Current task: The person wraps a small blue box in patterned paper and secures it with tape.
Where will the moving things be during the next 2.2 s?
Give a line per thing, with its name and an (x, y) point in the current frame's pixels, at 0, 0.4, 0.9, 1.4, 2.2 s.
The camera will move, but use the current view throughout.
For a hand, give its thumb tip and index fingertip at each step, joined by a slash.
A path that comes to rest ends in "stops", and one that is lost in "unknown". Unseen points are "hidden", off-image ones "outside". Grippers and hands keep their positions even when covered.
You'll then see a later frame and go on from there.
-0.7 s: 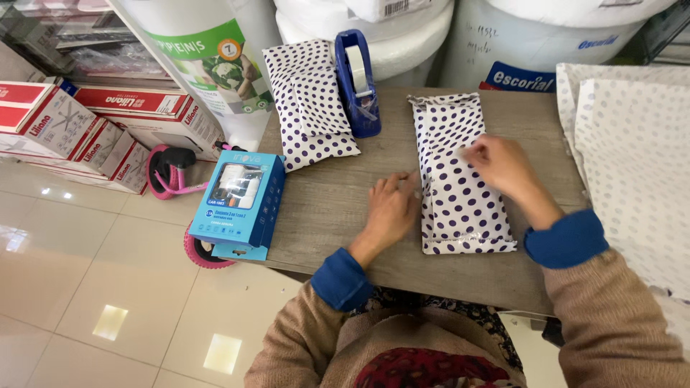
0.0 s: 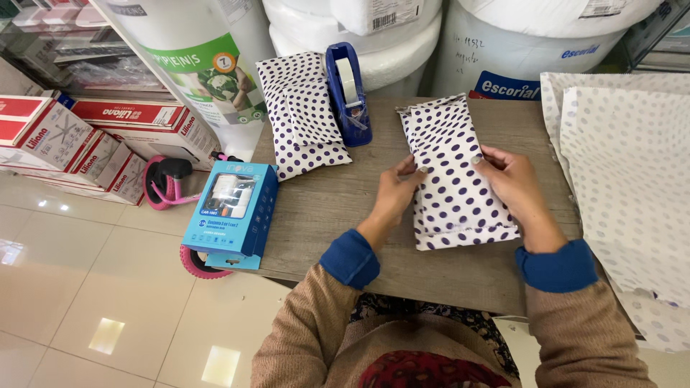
polka-dot wrapped package: (453, 175) (415, 165) (398, 84) (328, 79) (298, 101)
left hand: (426, 170)/(415, 157) (397, 165)/(397, 148) (390, 170)/(379, 130) (321, 147)/(306, 122) (277, 138)/(268, 129)
right hand: (472, 164)/(477, 151) (467, 168)/(467, 118) (424, 140)/(430, 123) (365, 143)/(366, 111) (330, 137)/(334, 110)

